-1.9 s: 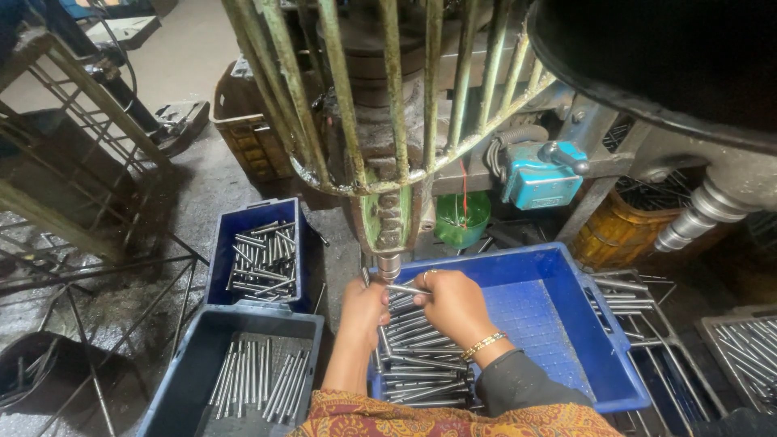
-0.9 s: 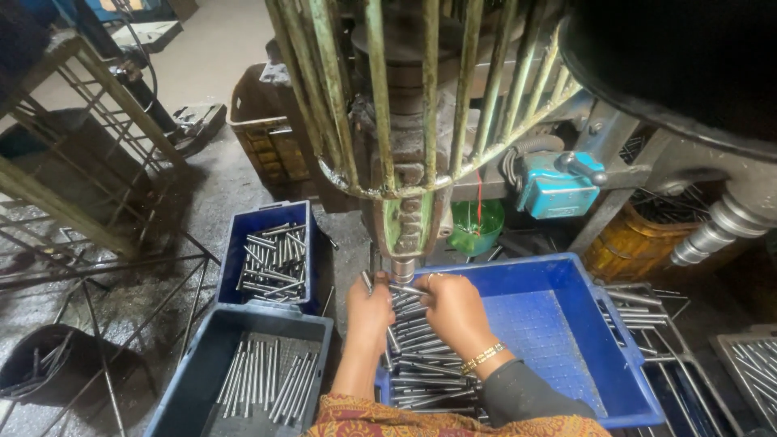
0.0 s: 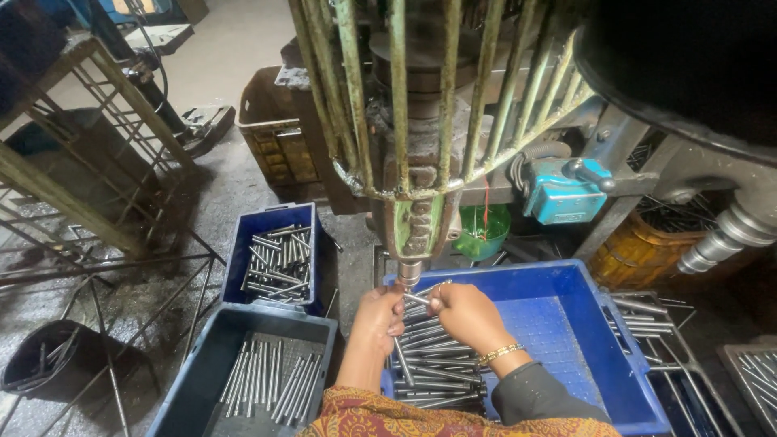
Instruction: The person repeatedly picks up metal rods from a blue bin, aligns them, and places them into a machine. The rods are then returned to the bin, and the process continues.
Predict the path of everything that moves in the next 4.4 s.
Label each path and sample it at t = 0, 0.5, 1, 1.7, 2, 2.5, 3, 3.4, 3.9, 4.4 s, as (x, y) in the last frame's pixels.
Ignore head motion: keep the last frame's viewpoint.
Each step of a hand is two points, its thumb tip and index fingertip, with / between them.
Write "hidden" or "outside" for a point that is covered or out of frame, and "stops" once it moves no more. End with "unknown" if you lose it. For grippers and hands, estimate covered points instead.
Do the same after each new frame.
steel rod: (418, 299) (416, 294) (417, 296) (435, 297) hidden hidden hidden hidden hidden hidden
steel rod: (398, 348) (398, 341) (399, 342) (394, 342) (415, 299) (416, 292) (414, 294) (412, 294) (453, 286) hidden
left hand: (405, 286)/(401, 294) (401, 275)/(402, 290) (395, 278)/(405, 289) (379, 289)/(377, 289) (396, 293)/(399, 288) (404, 285)/(398, 291) (391, 277)/(404, 281) (386, 280)/(397, 283) (319, 317)/(310, 312) (324, 395)/(273, 367)
right hand: (431, 305)/(429, 305) (427, 307)/(427, 307) (425, 312)/(423, 300) (441, 322)/(436, 315) (426, 313)/(423, 306) (432, 303)/(433, 303) (420, 304)/(421, 297) (430, 304)/(420, 297) (458, 309)/(448, 287) (475, 327)/(478, 307)

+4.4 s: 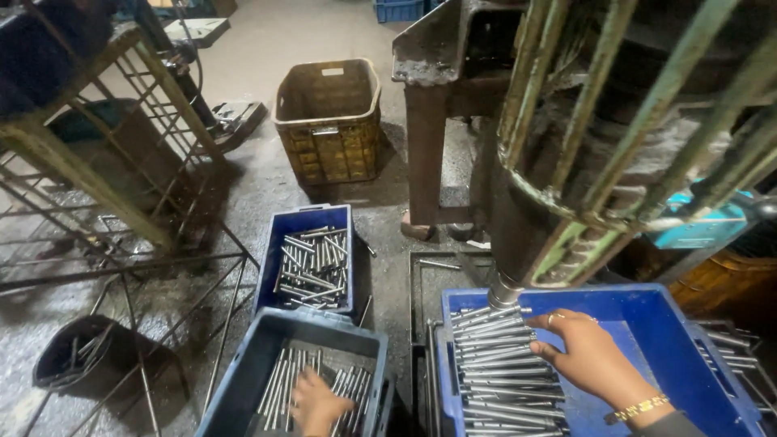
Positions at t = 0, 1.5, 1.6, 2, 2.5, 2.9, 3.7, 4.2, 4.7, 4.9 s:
bunch of steel rods: (350, 398) hidden (353, 372) (474, 329) (464, 321) (475, 314) (471, 303) (469, 298) (457, 319) (469, 325)
steel rod: hidden hidden hidden hidden (448, 301) (456, 300) (464, 298) (454, 295) (464, 296) hidden
right hand: (530, 344)/(530, 322) (552, 334)/(546, 311) (543, 320)/(535, 308) (462, 285)/(444, 295) (463, 311)/(457, 307) (468, 307)/(467, 305) (469, 309)/(469, 300) (467, 307)/(463, 295) (478, 304)/(468, 278) (456, 321)/(450, 305)

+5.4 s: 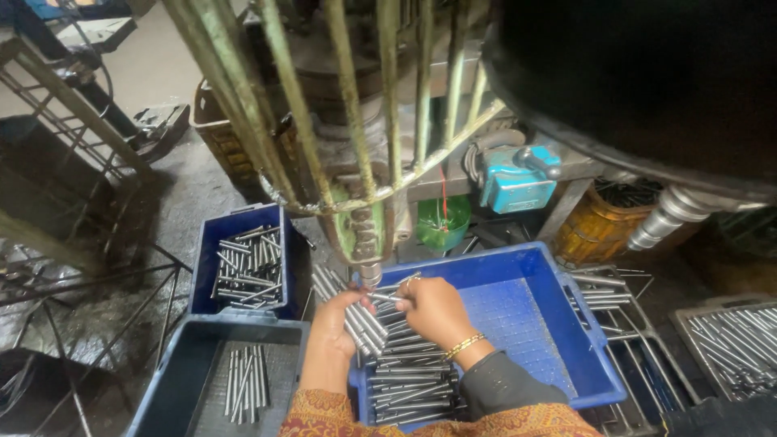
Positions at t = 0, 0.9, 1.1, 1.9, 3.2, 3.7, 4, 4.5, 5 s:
bunch of steel rods: (351, 310) (351, 305) (352, 307) (342, 306) (357, 306) (359, 305) (359, 308) (354, 322) (365, 323)
steel rod: hidden hidden hidden hidden (389, 292) (392, 293) (391, 298) (405, 290) hidden
left hand: (368, 294)/(359, 290) (366, 291)/(357, 287) (367, 294)/(360, 293) (359, 286)/(349, 283) (369, 286)/(362, 284) (369, 286)/(360, 285) (369, 292)/(362, 289) (363, 297)/(359, 291) (380, 293)/(374, 303)
right hand: (399, 303)/(399, 298) (401, 300)/(403, 308) (393, 309)/(393, 308) (402, 299)/(387, 291) (407, 293)/(408, 310) (394, 301)/(395, 299) (402, 304)/(388, 297) (422, 308)/(405, 304) (411, 307)/(408, 316)

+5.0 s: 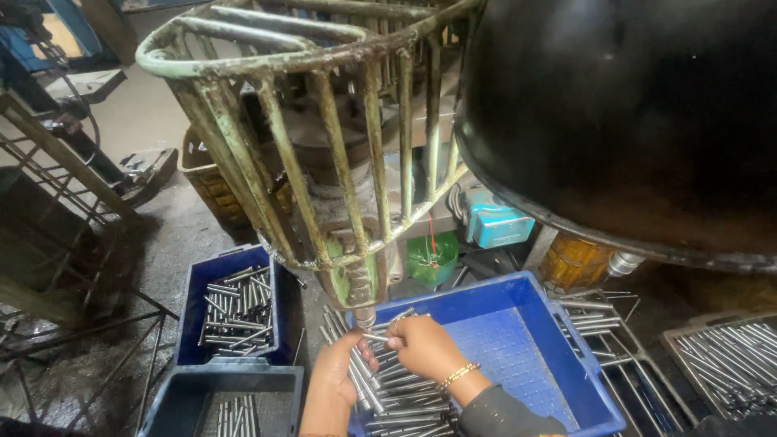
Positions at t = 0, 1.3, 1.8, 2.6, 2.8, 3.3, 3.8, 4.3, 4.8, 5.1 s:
left hand: (365, 328)/(360, 338) (357, 329)/(351, 334) (354, 332)/(351, 334) (366, 327)/(365, 326) (363, 327)/(355, 325) (359, 323)/(350, 319) (351, 324)/(348, 322) (346, 316)/(355, 319) (363, 329)/(355, 328) (363, 331)/(353, 328)
right hand: (396, 340)/(393, 349) (391, 345)/(375, 338) (408, 343)/(388, 336) (394, 336)/(400, 348) (396, 332)/(400, 342) (385, 337)/(390, 335) (393, 336)/(379, 328) (392, 335)/(376, 318) (388, 337)/(397, 350) (395, 334)/(401, 350)

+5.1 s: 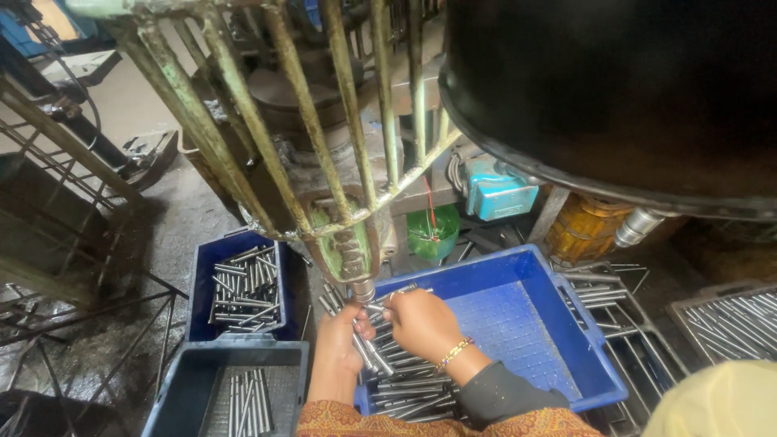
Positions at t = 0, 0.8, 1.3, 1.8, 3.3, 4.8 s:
right hand: (395, 312)/(402, 328) (388, 319)/(388, 322) (391, 315)/(388, 301) (409, 319)/(402, 327) (389, 320)/(392, 324) (403, 316)/(399, 325)

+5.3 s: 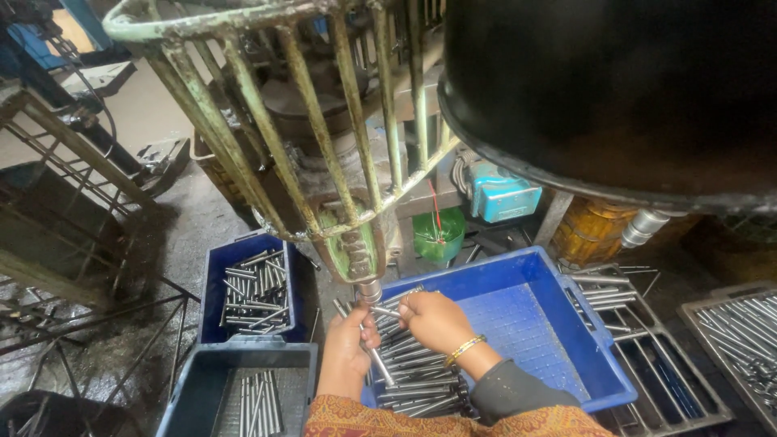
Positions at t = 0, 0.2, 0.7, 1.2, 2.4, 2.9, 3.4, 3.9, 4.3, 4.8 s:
bunch of steel rods: (364, 344) (364, 340) (359, 340) (356, 339) (364, 334) (363, 342) (380, 340) (383, 310) stops
steel rod: hidden hidden hidden hidden (386, 307) (383, 315) (400, 297) hidden hidden hidden
left hand: (369, 300)/(363, 306) (369, 299)/(362, 303) (363, 297)/(358, 308) (360, 306)/(358, 310) (368, 299)/(360, 304) (362, 300)/(367, 305) (356, 311)/(360, 308) (374, 304)/(371, 306) (370, 301)/(363, 308) (365, 302)/(368, 303)
right hand: (404, 307)/(405, 327) (408, 308)/(407, 325) (393, 315)/(397, 315) (404, 310)/(390, 302) (413, 311)/(404, 325) (400, 320)/(383, 313) (411, 320)/(408, 321) (399, 310)/(408, 324) (402, 311)/(401, 324) (391, 318)/(390, 313)

